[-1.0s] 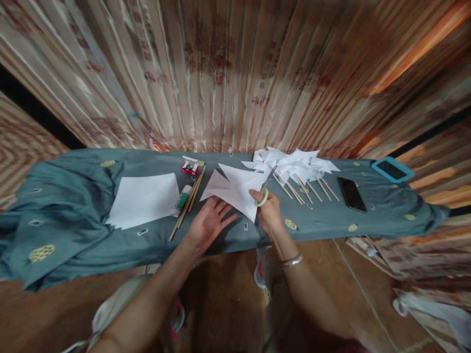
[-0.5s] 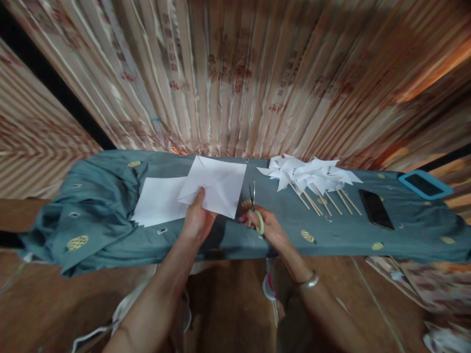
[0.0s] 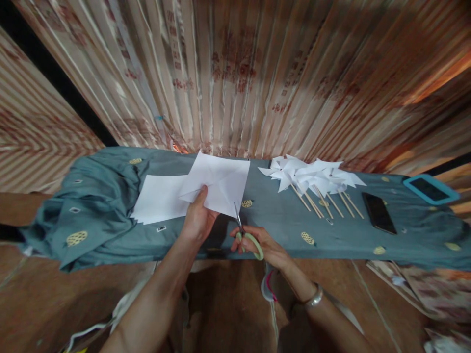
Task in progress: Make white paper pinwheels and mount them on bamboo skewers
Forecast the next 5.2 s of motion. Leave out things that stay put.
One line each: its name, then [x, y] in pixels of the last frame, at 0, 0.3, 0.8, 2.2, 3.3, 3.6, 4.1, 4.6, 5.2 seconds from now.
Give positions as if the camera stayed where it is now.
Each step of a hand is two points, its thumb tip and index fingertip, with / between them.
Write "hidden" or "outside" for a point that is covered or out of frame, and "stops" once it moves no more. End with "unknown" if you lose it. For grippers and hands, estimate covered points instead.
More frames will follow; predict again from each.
white paper square with diagonal cuts: [217, 183] [219, 184] [221, 186] [218, 185] [224, 189] [224, 190] [227, 190] [229, 190] [232, 193]
left hand: [208, 185]/[212, 178] [209, 187]/[215, 180] [212, 187]/[216, 180] [207, 187]/[209, 179] [215, 192]/[219, 186] [215, 192]/[219, 186] [218, 193]/[222, 188] [220, 194]/[223, 190] [221, 196]/[224, 192]
right hand: [239, 241]/[230, 239] [242, 242]/[233, 240] [241, 242]/[234, 242] [236, 248]/[235, 244] [238, 247]/[235, 242] [236, 247]/[236, 241] [236, 247]/[236, 242] [237, 246]/[237, 241] [236, 243]/[241, 244]

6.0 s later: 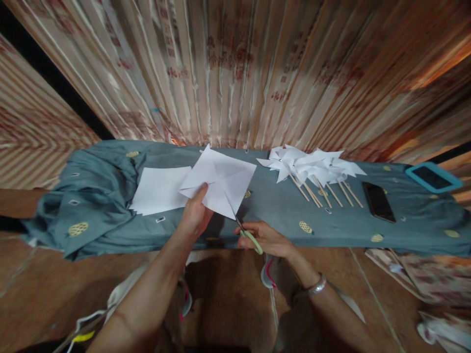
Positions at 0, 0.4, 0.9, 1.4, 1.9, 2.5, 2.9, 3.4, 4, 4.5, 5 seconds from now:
white paper square with diagonal cuts: [220, 180] [227, 201] [248, 199] [239, 191] [221, 178] [225, 178] [225, 178] [222, 179] [220, 179] [226, 183] [230, 185]
green-handled scissors: [244, 231] [286, 202] [278, 201] [273, 198] [256, 231] [253, 230] stops
left hand: [208, 184]/[212, 177] [216, 197]/[217, 194] [218, 191]/[235, 197] [229, 192]/[233, 185] [208, 182]/[216, 178] [212, 182]/[219, 178] [211, 183]/[219, 177] [208, 183]/[215, 178] [206, 183]/[212, 177] [213, 187]/[221, 183] [217, 189]/[225, 184]
right hand: [237, 248]/[237, 240] [276, 207]/[270, 204] [262, 198]/[262, 197] [262, 192]/[259, 197] [255, 240]/[241, 235] [252, 239]/[238, 234] [249, 239]/[238, 235] [245, 245]/[238, 237] [241, 245]/[237, 238] [242, 241]/[238, 236] [245, 239]/[239, 234]

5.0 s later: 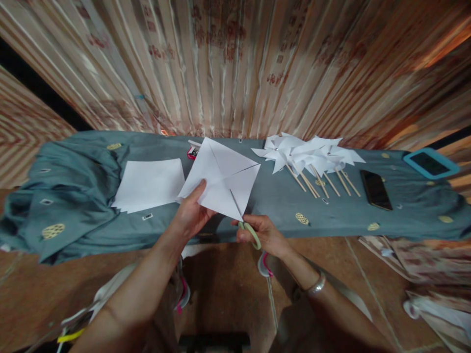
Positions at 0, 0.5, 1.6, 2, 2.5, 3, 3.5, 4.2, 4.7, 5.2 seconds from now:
white paper square with diagonal cuts: [221, 177] [219, 177] [223, 182] [225, 183] [225, 183] [215, 174] [237, 190] [234, 192] stops
green-handled scissors: [244, 223] [243, 221] [246, 221] [246, 221] [246, 222] [278, 201] [283, 190] stops
green and white glue stick: [186, 186] [186, 186] [186, 186] [186, 186] [186, 186] [186, 186] [186, 186] [186, 184] [206, 173] [231, 179]
white glue stick cap: [192, 175] [192, 175] [192, 175] [192, 175] [192, 175] [192, 175] [192, 175] [189, 176] [197, 161] [208, 172]
left hand: [207, 182]/[216, 177] [205, 182]/[215, 179] [210, 185]/[219, 180] [212, 185]/[220, 179] [212, 186]/[219, 178] [203, 177]/[207, 169] [235, 194]/[242, 192] [190, 186]/[188, 173] [207, 173]/[204, 162] [216, 176]/[214, 173]
right hand: [236, 236]/[232, 230] [233, 235]/[232, 229] [233, 234]/[232, 225] [233, 233]/[234, 225] [234, 234]/[232, 226] [270, 210]/[276, 199] [286, 194]/[284, 188] [234, 186]/[229, 184] [208, 186]/[208, 176] [240, 182]/[240, 181]

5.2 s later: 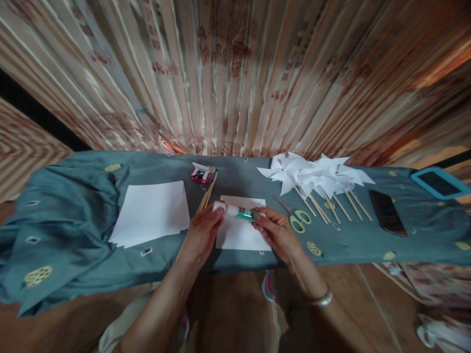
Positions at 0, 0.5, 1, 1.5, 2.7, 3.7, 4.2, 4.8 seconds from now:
green and white glue stick: [243, 213] [280, 211] [257, 214] [255, 213] [255, 211] [253, 215] [255, 215] [257, 213]
left hand: [228, 211]/[224, 205] [236, 237]/[246, 231] [234, 238]/[248, 228] [239, 235]/[255, 226] stops
right hand: [253, 217]/[251, 212] [282, 210]/[282, 207] [255, 216]/[257, 210] [247, 219]/[251, 217] [248, 218]/[251, 216] [245, 222]/[248, 219] [248, 223]/[251, 220] [249, 221]/[252, 219]

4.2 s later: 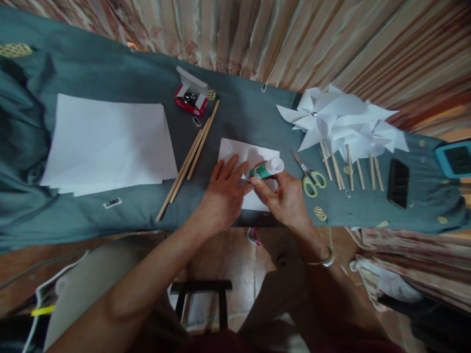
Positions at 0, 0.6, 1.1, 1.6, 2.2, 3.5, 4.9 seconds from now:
green and white glue stick: [265, 170] [267, 166] [264, 164] [293, 159] [289, 161] [257, 171] [218, 174]
white glue stick cap: hidden hidden hidden hidden [216, 171] [218, 170] [208, 136]
left hand: [240, 192]/[254, 186] [239, 192]/[256, 185] [239, 193]/[255, 185] [240, 191]/[255, 186] [222, 155]/[234, 150] [211, 159]/[236, 163] [161, 150]/[165, 129]
right hand: [253, 178]/[256, 175] [254, 176]/[257, 174] [253, 173]/[256, 171] [283, 160]/[274, 164] [305, 151]/[277, 158] [266, 186]/[267, 172] [219, 187]/[209, 178]

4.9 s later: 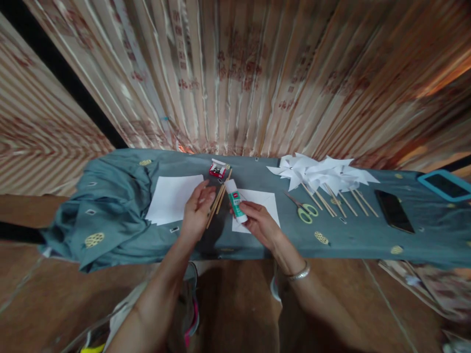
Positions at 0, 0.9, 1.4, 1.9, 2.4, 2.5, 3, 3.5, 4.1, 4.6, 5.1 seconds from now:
green and white glue stick: [237, 204] [207, 195] stops
white glue stick cap: [230, 185] [207, 184] stops
left hand: [212, 192]/[211, 184] [210, 214]/[211, 196] [258, 238]/[263, 232] [258, 231]/[260, 232] [257, 230]/[259, 231] [257, 229]/[260, 227] [258, 231]/[263, 227] [260, 230]/[264, 229] stops
right hand: [238, 205]/[232, 205] [244, 199]/[239, 194] [277, 219]/[267, 216] [280, 222]/[271, 218] [271, 218]/[270, 218] [268, 216]/[268, 218] [264, 216]/[262, 214] [264, 216]/[260, 215] [264, 215]/[259, 216] [262, 218]/[254, 213] [262, 219]/[251, 212]

